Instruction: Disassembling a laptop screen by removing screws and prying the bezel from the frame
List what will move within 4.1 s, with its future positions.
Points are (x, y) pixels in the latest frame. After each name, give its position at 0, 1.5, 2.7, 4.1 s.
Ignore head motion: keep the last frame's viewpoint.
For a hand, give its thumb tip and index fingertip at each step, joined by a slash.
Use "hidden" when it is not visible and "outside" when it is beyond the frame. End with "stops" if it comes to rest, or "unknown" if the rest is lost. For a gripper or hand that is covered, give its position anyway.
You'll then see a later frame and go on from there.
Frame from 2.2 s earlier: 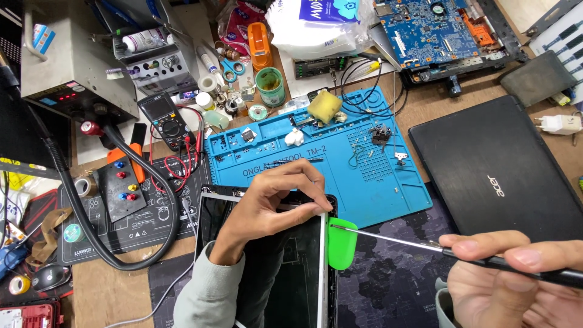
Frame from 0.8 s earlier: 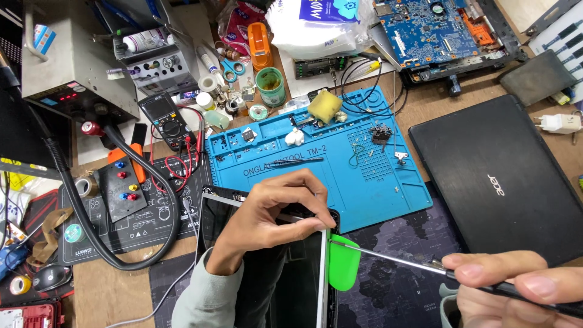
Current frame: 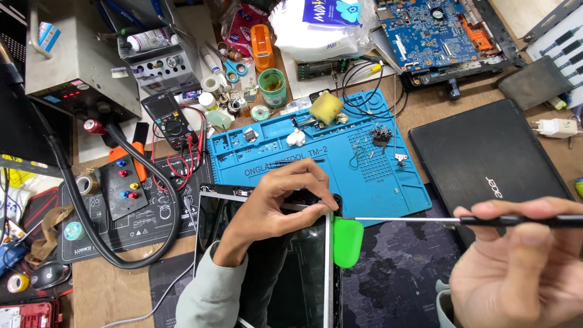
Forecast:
black precision screwdriver: (483, 221) (468, 232) (464, 235) (451, 212)
green plastic pry pick: (347, 241) (348, 233) (345, 232) (346, 217)
laptop screen assembly: (269, 269) (268, 265) (267, 264) (267, 256)
left hand: (331, 207)/(336, 208) (335, 204)/(335, 202) (332, 199)/(331, 200) (332, 186)/(331, 187)
right hand: (541, 226)/(532, 220) (507, 234)/outside (493, 237)/(564, 252) (492, 210)/(570, 217)

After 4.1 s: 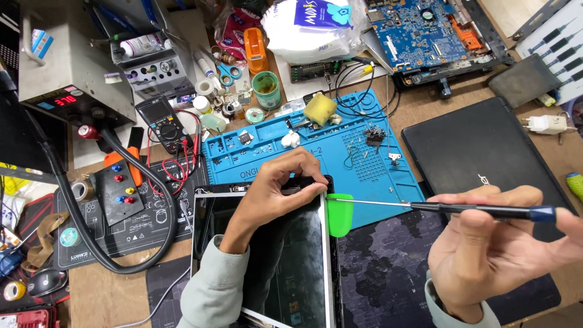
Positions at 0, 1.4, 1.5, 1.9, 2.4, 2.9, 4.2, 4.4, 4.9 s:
black precision screwdriver: (442, 208) (393, 159) (393, 159) (427, 165) (369, 194) (366, 213) (401, 176) (392, 175) (390, 176)
green plastic pry pick: (340, 215) (342, 189) (342, 189) (342, 189) (343, 191) (338, 196) (363, 189) stops
laptop screen assembly: (262, 255) (265, 235) (265, 234) (265, 237) (264, 238) (260, 241) stops
left hand: (326, 185)/(324, 186) (326, 167)/(332, 164) (327, 171)/(332, 168) (324, 175)/(331, 172) (323, 176)/(334, 173) (326, 184)/(326, 180) (323, 179)/(318, 182) stops
right hand: (481, 205)/(554, 210) (422, 150)/(450, 140) (422, 148)/(450, 139) (455, 148)/(484, 144) (347, 188)/(346, 188) (342, 196)/(340, 195) (424, 173)/(466, 165) (418, 172)/(454, 167) (416, 173)/(450, 168)

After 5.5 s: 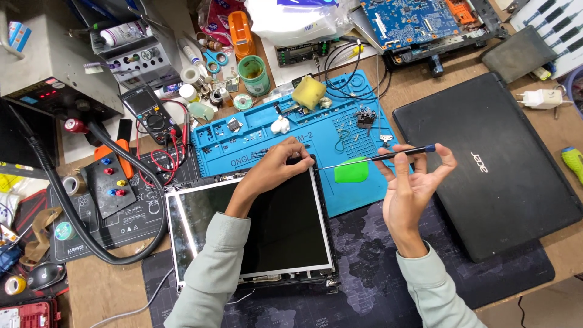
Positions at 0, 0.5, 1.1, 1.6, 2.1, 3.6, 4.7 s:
black precision screwdriver: (378, 158) (378, 157) (376, 155) (372, 150) (373, 146) (369, 147) (355, 180)
left hand: (311, 163)/(307, 166) (311, 163)/(307, 166) (311, 163)/(307, 166) (312, 163)/(308, 165) (311, 163)/(308, 166) (307, 158)/(305, 160) (306, 153)/(304, 153)
right hand: (405, 153)/(439, 146) (405, 153)/(439, 147) (409, 147)/(434, 144) (404, 140)/(426, 132) (408, 132)/(428, 126) (403, 135)/(422, 133) (340, 169)/(339, 154)

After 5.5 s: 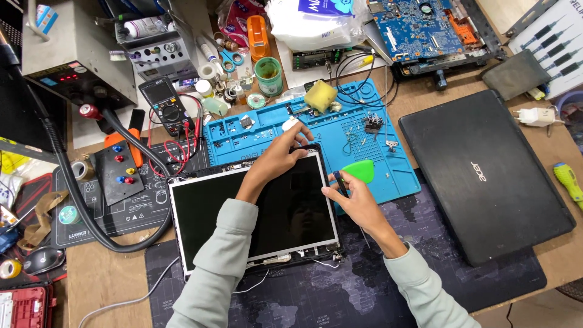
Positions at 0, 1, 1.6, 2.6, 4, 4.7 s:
black precision screwdriver: (350, 202) (347, 172) (353, 183) (324, 154) (322, 246) (332, 193)
laptop screen assembly: (253, 211) (265, 208) (263, 206) (288, 243) (221, 221) (226, 225)
left hand: (307, 153)/(311, 138) (204, 188)/(202, 180) (188, 220)/(174, 205) (247, 273)/(253, 248) (254, 270)/(246, 253) (138, 271)/(157, 250)
right hand: (324, 190)/(325, 180) (325, 174)/(328, 164) (323, 174)/(327, 163) (304, 165)/(304, 157) (301, 229)/(313, 224) (303, 189)/(306, 174)

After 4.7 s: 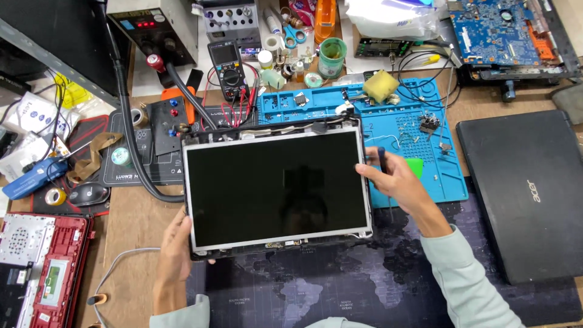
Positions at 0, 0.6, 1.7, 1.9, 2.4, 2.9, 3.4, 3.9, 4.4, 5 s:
black precision screwdriver: (386, 178) (374, 179) (450, 109) (447, 109) (450, 142) (391, 176) (405, 161) (377, 173) stops
laptop screen assembly: (276, 189) (281, 202) stops
small metal bracket: (445, 147) (445, 147) hidden hidden (419, 169) (381, 202) (372, 170) hidden hidden hidden
left hand: (189, 214)/(206, 200) (209, 210)/(197, 242) (397, 159)/(389, 160) (408, 164)/(401, 165) (370, 130)/(375, 144) (374, 170)/(375, 164) (343, 148)/(349, 144) (336, 143)/(341, 141) (335, 144)/(337, 134) (349, 149)/(342, 135)
right hand: (358, 168)/(360, 156) (346, 182)/(358, 175) (439, 130)/(446, 129) (443, 130)/(443, 130) (443, 143)/(445, 152) (398, 175)/(390, 168) (415, 161)/(405, 162) (361, 180)/(365, 177) (355, 175)/(358, 173) (354, 180)/(360, 172)

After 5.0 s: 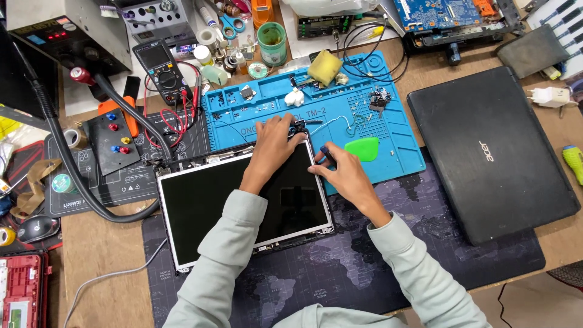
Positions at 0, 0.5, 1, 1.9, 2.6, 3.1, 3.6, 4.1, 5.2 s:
black precision screwdriver: (330, 159) (334, 155) (331, 154) (332, 155) (331, 153) (332, 149) (322, 120) (319, 119) (333, 136)
left hand: (304, 138)/(295, 124) (293, 139)/(293, 124) (278, 132)/(275, 128) (217, 122)/(212, 119) (296, 136)/(295, 124) (298, 137)/(296, 128) (298, 135)/(298, 127) (292, 134)/(300, 128) (298, 136)/(299, 127)
right hand: (310, 170)/(316, 161) (315, 160)/(317, 156) (311, 165)/(315, 155) (312, 166)/(316, 155) (313, 159)/(312, 154) (315, 155)/(314, 148) (302, 126)/(300, 117) (301, 125)/(301, 121) (308, 141)/(309, 138)

